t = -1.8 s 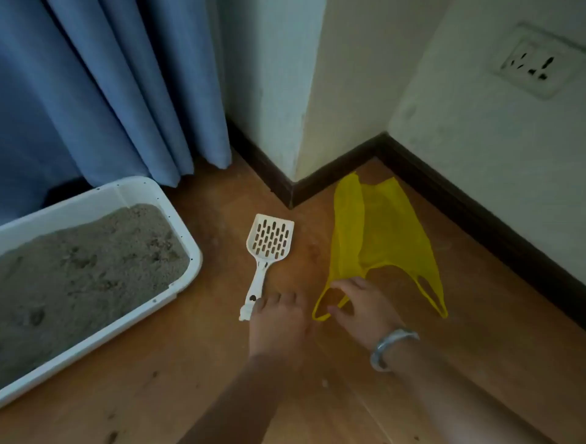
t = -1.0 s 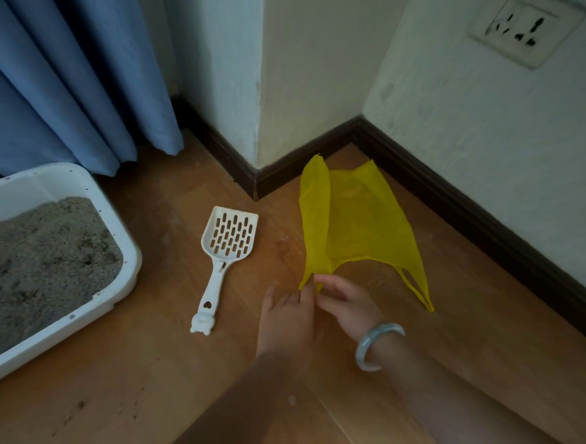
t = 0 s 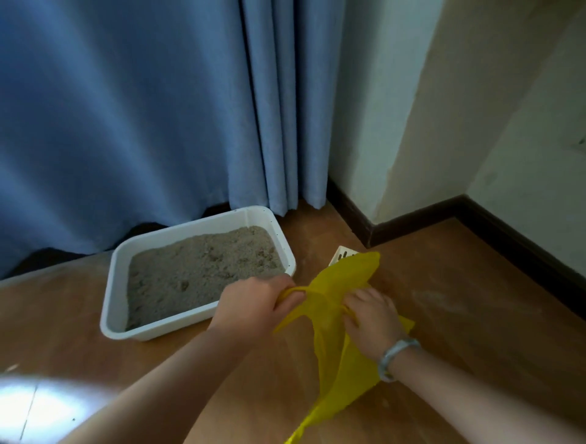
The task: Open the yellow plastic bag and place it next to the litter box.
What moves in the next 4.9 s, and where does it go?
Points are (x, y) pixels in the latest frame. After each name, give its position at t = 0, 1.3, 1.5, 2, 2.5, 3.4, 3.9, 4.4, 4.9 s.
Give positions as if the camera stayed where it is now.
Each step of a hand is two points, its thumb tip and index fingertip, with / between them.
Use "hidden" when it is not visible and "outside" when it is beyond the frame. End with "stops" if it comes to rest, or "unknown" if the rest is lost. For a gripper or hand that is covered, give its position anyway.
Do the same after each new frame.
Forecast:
yellow plastic bag: (341, 334) (242, 344) (242, 333) (226, 338) (192, 352) (205, 357) (212, 349) (219, 349) (214, 351)
left hand: (306, 288)/(297, 284) (220, 319)/(219, 311) (217, 301)/(216, 304) (212, 333)/(207, 331) (173, 340)/(158, 336) (202, 359)/(205, 324) (163, 383)/(192, 330) (171, 373)/(198, 321) (181, 374)/(205, 322)
right hand: (341, 315)/(339, 310) (282, 299)/(251, 303) (253, 295)/(252, 285) (263, 320)/(240, 297) (223, 320)/(223, 318) (228, 356)/(211, 327) (277, 331)/(257, 322) (294, 283)/(275, 294) (244, 351)/(227, 329)

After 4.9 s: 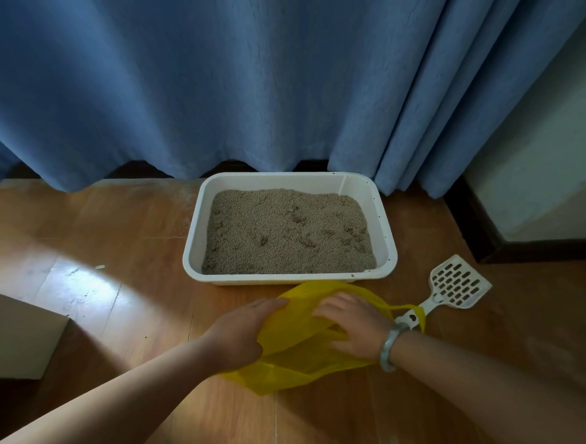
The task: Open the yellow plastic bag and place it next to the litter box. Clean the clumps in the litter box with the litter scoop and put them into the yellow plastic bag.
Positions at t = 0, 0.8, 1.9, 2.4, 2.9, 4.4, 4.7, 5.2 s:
yellow plastic bag: (304, 341) (305, 346) (304, 360) (301, 351) (307, 356) (307, 343) stops
white slotted litter scoop: (441, 295) (441, 295) (441, 295) (441, 295) (441, 295) (442, 275) (401, 235) (287, 244)
left hand: (256, 343)/(288, 295) (260, 364)/(284, 313) (276, 342)/(281, 334) (261, 382)/(264, 311) (290, 359)/(282, 323) (346, 289)/(341, 269) (315, 286)/(312, 260) (248, 270)/(239, 255)
right hand: (324, 342)/(308, 309) (351, 369)/(320, 299) (328, 313)/(320, 308) (321, 365)/(316, 301) (321, 344)/(319, 307) (434, 302)/(447, 291) (404, 269)/(408, 247) (302, 255)/(304, 245)

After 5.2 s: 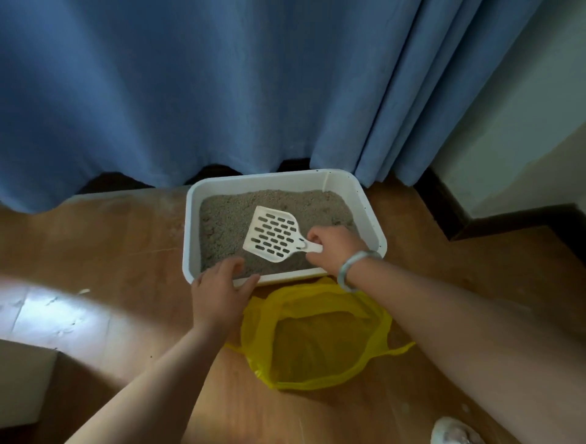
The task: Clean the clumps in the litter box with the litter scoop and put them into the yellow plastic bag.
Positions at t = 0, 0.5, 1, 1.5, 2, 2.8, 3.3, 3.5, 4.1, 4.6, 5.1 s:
white slotted litter scoop: (293, 242) (302, 242) (293, 234) (260, 238) (248, 242) (247, 250) (255, 242) (260, 236) (284, 237) (297, 241) (331, 295)
grey litter clumps: hidden hidden hidden (235, 259) (228, 263) (223, 271) (234, 257) (242, 247) (263, 245) (273, 244) (302, 301)
left hand: (256, 271)/(243, 258) (236, 259)/(197, 231) (232, 262)/(184, 231) (235, 265)/(182, 229) (233, 267)/(180, 229) (236, 272)/(181, 233) (233, 271)/(181, 243) (231, 267)/(181, 245) (235, 271)/(182, 251) (235, 273)/(185, 253) (230, 279)/(187, 254)
right hand: (307, 251)/(306, 242) (314, 238)/(314, 238) (302, 228)/(303, 230) (271, 232)/(270, 232) (257, 240)/(254, 240) (260, 249)/(248, 243) (270, 242)/(261, 234) (274, 237)/(266, 227) (297, 243)/(291, 238) (310, 253)/(302, 243) (351, 305)/(337, 290)

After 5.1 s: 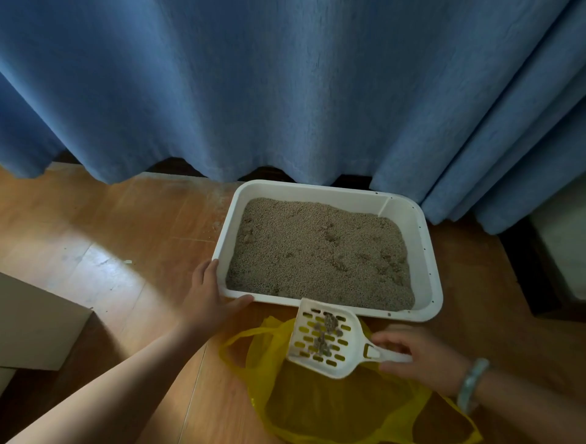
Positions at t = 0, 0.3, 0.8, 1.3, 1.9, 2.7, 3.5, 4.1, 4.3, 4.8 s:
white slotted litter scoop: (355, 347) (353, 359) (349, 370) (346, 352) (326, 265) (284, 233) (301, 231) (283, 228) (284, 228) (308, 243)
grey litter clumps: (324, 334) (323, 353) (325, 370) (327, 387) stops
grey litter clumps: hidden hidden hidden hidden hidden (254, 233) (273, 228) (252, 227) (253, 225) (281, 236)
left hand: (251, 292)/(217, 254) (252, 293)/(218, 255) (252, 293)/(216, 255) (253, 292)/(216, 254) (256, 281)/(216, 248) (256, 276)/(217, 237) (258, 274)/(216, 234) (259, 276)/(215, 232) (258, 275)/(215, 233) (252, 271)/(211, 243)
right hand: (377, 367)/(364, 343) (372, 372)/(361, 357) (384, 370)/(362, 365) (375, 366)/(356, 347) (336, 283)/(334, 269) (297, 235)/(295, 232) (312, 233)/(310, 229) (295, 235)/(289, 224) (297, 235)/(291, 224) (319, 253)/(315, 239)

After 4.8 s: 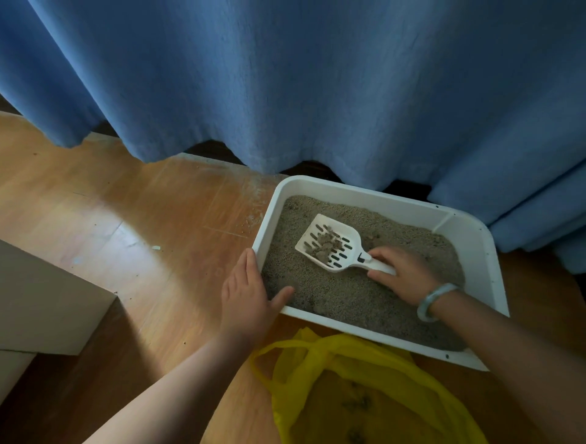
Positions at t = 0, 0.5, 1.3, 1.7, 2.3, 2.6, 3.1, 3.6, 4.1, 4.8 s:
white slotted litter scoop: (354, 255) (377, 288) (398, 383) (384, 400) (390, 381) (392, 300) (386, 292) (342, 293) (317, 276) (339, 276)
grey litter clumps: (326, 244) (348, 275) (360, 372) (355, 402) (355, 422) hidden hidden hidden hidden hidden
grey litter clumps: hidden hidden hidden hidden hidden hidden hidden (309, 290) (286, 274) (310, 270)
left hand: (291, 281)/(249, 243) (299, 302)/(250, 251) (295, 302)/(249, 255) (294, 304)/(249, 256) (294, 305)/(252, 254) (302, 307)/(253, 252) (303, 301)/(253, 243) (302, 305)/(256, 242) (299, 305)/(255, 241) (300, 301)/(251, 246)
right hand: (367, 269)/(363, 252) (391, 313)/(384, 293) (424, 415)/(409, 380) (414, 413)/(396, 399) (417, 387)/(402, 376) (407, 339)/(403, 305) (410, 289)/(394, 288) (358, 300)/(345, 286) (333, 283)/(321, 267) (357, 289)/(348, 267)

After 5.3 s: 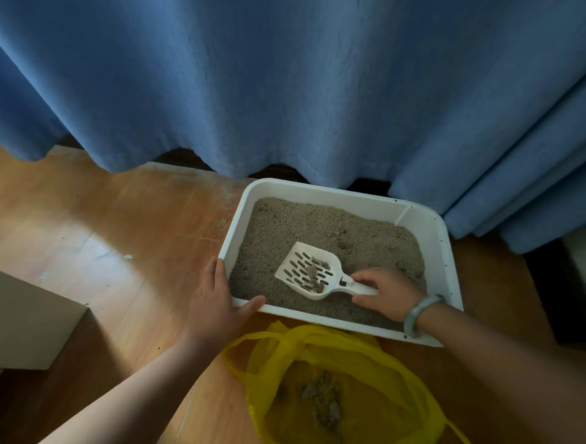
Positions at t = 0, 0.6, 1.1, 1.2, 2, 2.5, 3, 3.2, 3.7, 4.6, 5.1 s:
white slotted litter scoop: (335, 280) (361, 309) (367, 379) (364, 384) (360, 401) (363, 308) (407, 300) (423, 306) (402, 304) (353, 261) (359, 254)
grey litter clumps: (312, 274) (337, 298) (341, 376) (335, 384) hidden hidden hidden hidden hidden hidden hidden
left hand: (265, 291)/(220, 251) (265, 294)/(230, 261) (269, 299)/(231, 261) (269, 300)/(231, 260) (270, 299)/(230, 259) (275, 303)/(230, 258) (298, 292)/(262, 247) (317, 299)/(297, 265) (321, 305)/(310, 282) (321, 302)/(307, 265) (319, 304)/(303, 267)
right hand: (350, 298)/(344, 279) (376, 342)/(367, 316) (394, 409)/(379, 380) (388, 412)/(374, 381) (390, 402)/(374, 373) (376, 337)/(369, 318) (414, 317)/(415, 309) (433, 317)/(434, 313) (408, 312)/(419, 323) (355, 273)/(360, 274) (367, 272)/(365, 262)

